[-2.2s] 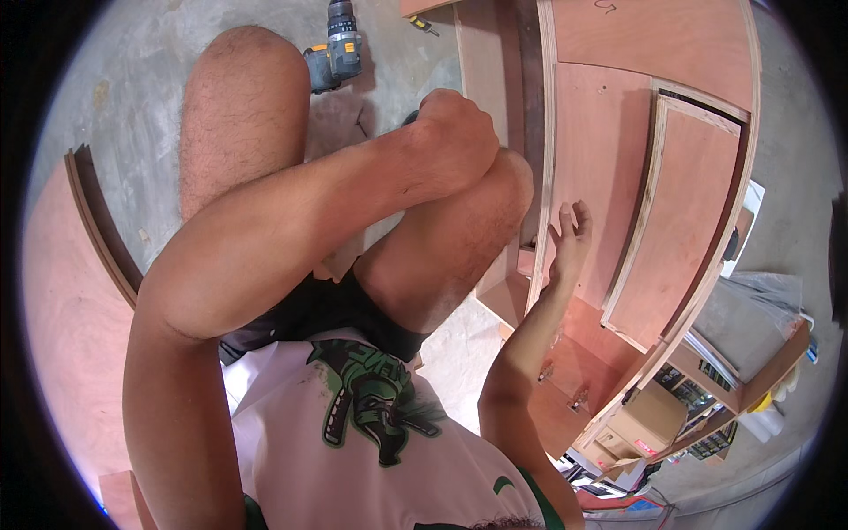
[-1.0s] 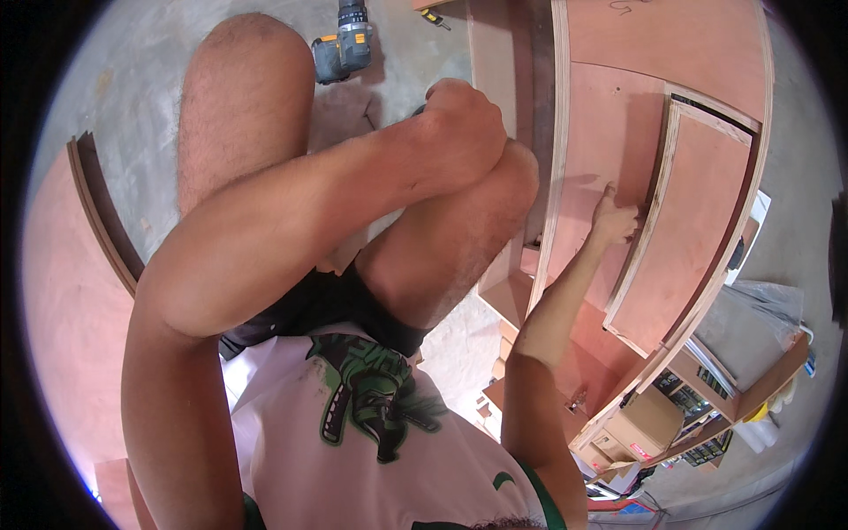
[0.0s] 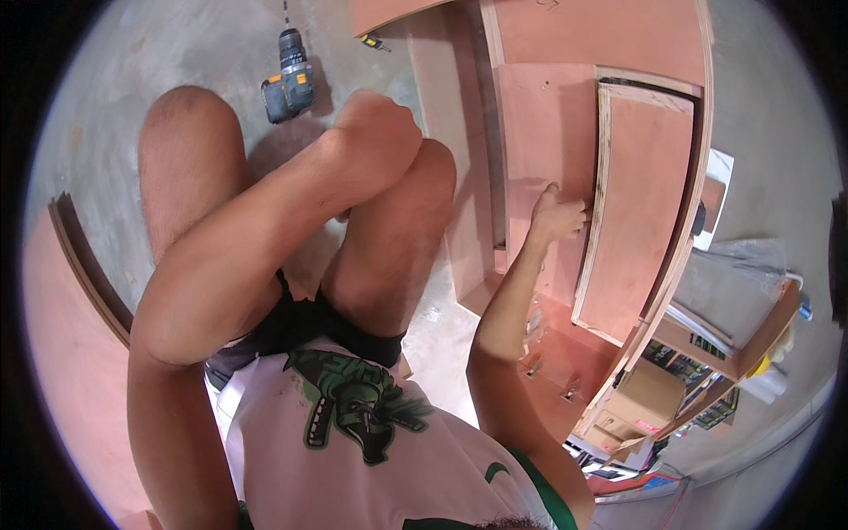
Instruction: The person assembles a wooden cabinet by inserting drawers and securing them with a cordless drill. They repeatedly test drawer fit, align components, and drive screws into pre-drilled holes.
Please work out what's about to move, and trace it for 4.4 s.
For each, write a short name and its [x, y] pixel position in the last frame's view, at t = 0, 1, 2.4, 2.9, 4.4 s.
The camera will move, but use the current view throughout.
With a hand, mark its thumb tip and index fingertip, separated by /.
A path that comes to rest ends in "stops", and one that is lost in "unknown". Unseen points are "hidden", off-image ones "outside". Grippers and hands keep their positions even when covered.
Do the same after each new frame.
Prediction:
plywood drawer with front panel marked 23: [550, 179] [565, 200] [544, 206] [539, 200] [530, 189]
left hand: [374, 154]/[372, 153] [585, 207]/[607, 188] [459, 109]/[465, 84] [446, 106]/[450, 77] [449, 128]/[449, 98]
right hand: [552, 185]/[575, 204] [553, 166]/[590, 176] [496, 207]/[546, 214] [521, 221]/[547, 217] [522, 230]/[535, 225]

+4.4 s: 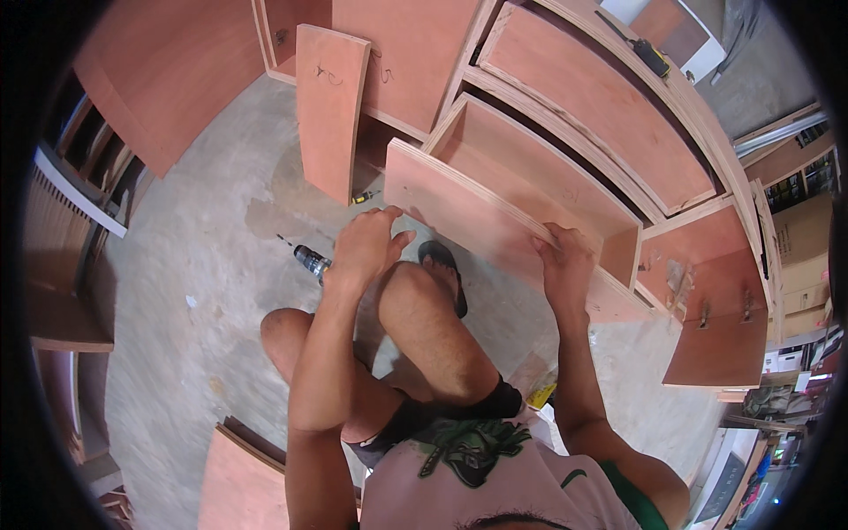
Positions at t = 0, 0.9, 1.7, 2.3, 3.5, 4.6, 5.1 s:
plywood drawer with front panel marked 23: [517, 205] [513, 210] [549, 220] [575, 220] [587, 249] stops
left hand: [410, 235]/[397, 215] [416, 224]/[403, 198] [549, 252]/[525, 229] [545, 220]/[521, 198] [527, 235]/[495, 214] [527, 244]/[496, 224] [524, 231]/[496, 210]
right hand: [536, 243]/[546, 227] [535, 244]/[546, 230] [632, 310]/[621, 301] [628, 288]/[618, 287] [621, 299]/[613, 301] stops

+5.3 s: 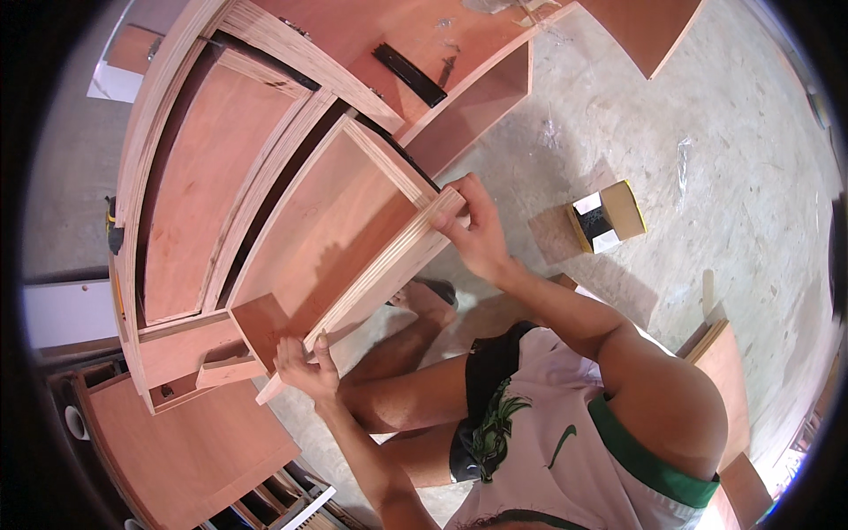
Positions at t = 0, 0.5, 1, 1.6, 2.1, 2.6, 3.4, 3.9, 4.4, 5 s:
plywood drawer with front panel marked 23: [347, 252] [348, 252] [343, 252] [324, 293] [320, 286] [325, 266] [324, 243] [330, 239] [327, 248] [330, 249]
left hand: [322, 333]/[307, 347] [324, 333]/[309, 348] [324, 328]/[308, 342] [341, 322]/[320, 334] [325, 329]/[310, 322] [294, 384]/[299, 366] [305, 355]/[313, 344] [309, 353]/[315, 347] stops
right hand: [425, 218]/[437, 197] [426, 217]/[438, 198] [434, 209]/[442, 192] [493, 162]/[480, 163] [487, 138]/[461, 125] [529, 108]/[510, 107] [516, 118]/[504, 109] [513, 115]/[500, 108] [489, 137]/[486, 122] [489, 136]/[491, 119]

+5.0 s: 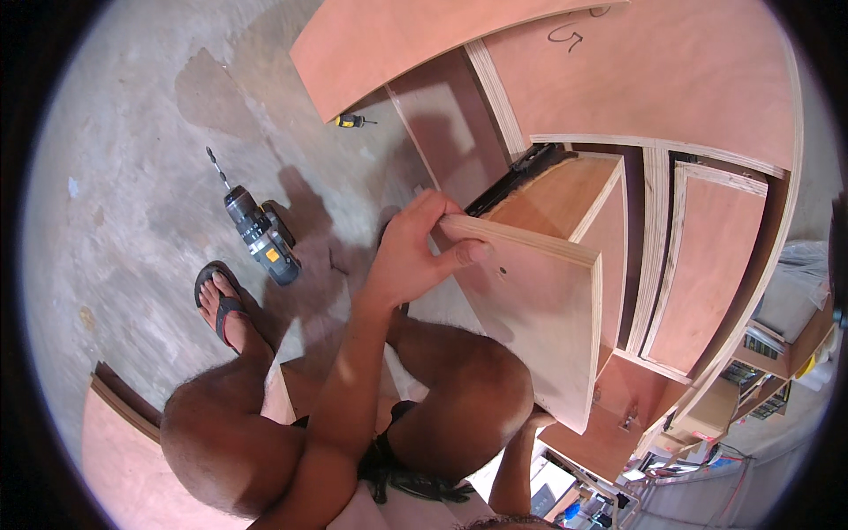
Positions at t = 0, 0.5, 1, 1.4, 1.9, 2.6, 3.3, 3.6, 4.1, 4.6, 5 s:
plywood drawer with front panel marked 23: [550, 285] [556, 283] [561, 275] [567, 269] [560, 271] [547, 263] [542, 258] [539, 266] [540, 273] [539, 270] [541, 262]
left hand: [484, 254]/[460, 222] [489, 250]/[467, 221] [497, 236]/[470, 211] [505, 223]/[477, 200] [494, 219]/[472, 195] [487, 218]/[469, 200] [480, 213]/[459, 191] [469, 233]/[448, 211] [469, 259]/[445, 229] [470, 255]/[444, 226] [469, 235]/[445, 211]

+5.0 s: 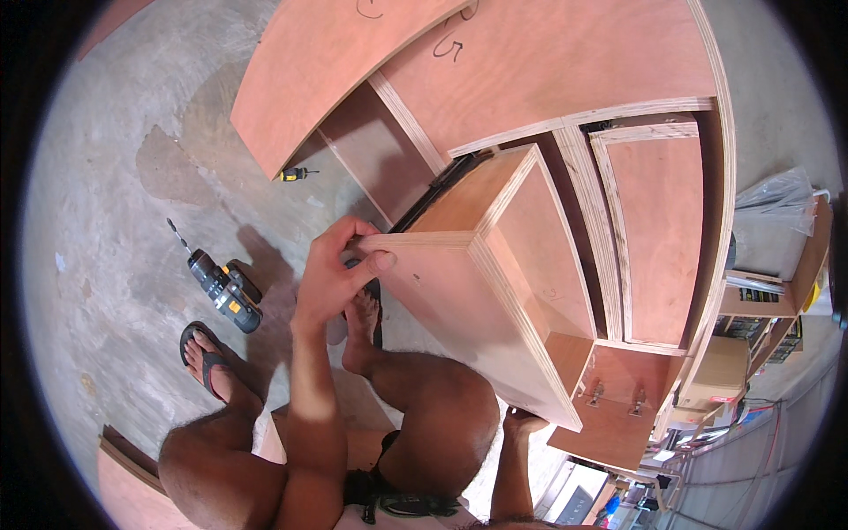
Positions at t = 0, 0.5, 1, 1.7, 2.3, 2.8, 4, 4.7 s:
plywood drawer with front panel marked 23: [493, 272] [491, 276] [493, 279] [493, 275] [493, 275] [498, 270] [491, 278] [564, 361]
left hand: [394, 259]/[373, 242] [394, 268]/[372, 250] [399, 275]/[375, 252] [395, 261]/[374, 243] [391, 262]/[372, 246] [394, 257]/[378, 232] [368, 241]/[357, 205] [527, 321]/[488, 266]
right hand: [557, 410]/[543, 389] [558, 410]/[545, 390] [561, 406]/[547, 387] [557, 410]/[544, 389] [557, 410]/[543, 388] [556, 410]/[543, 389] [550, 413]/[532, 396] [466, 401]/[461, 396]

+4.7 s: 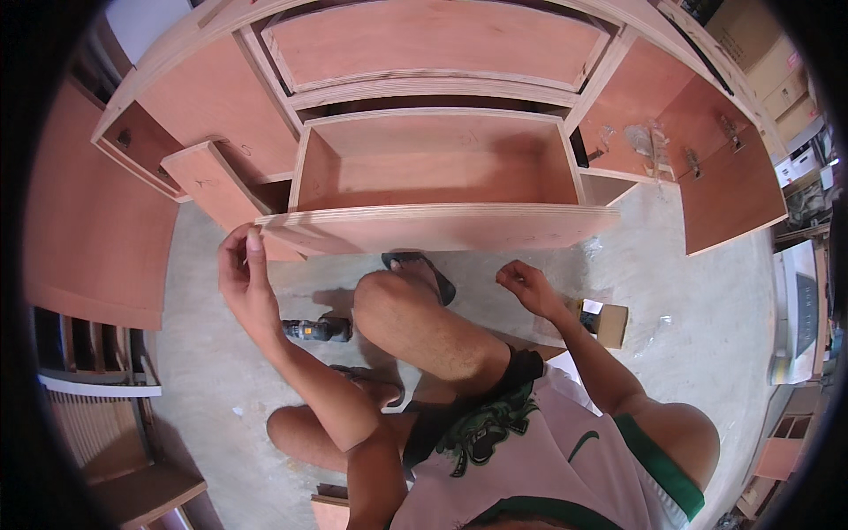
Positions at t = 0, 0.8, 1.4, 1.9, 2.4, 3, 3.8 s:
plywood drawer with front panel marked 23: [437, 188] [430, 203] [418, 177] [428, 136] [427, 128] [427, 128] [438, 130]
left hand: [254, 235]/[254, 229] [318, 323]/[306, 318] [335, 323]/[321, 312] stops
right hand: [501, 277]/[503, 277] [456, 247]/[466, 214] [420, 247]/[432, 238] [409, 228]/[426, 215] [417, 241]/[430, 228] [423, 168]/[435, 133] [419, 135]/[440, 86]

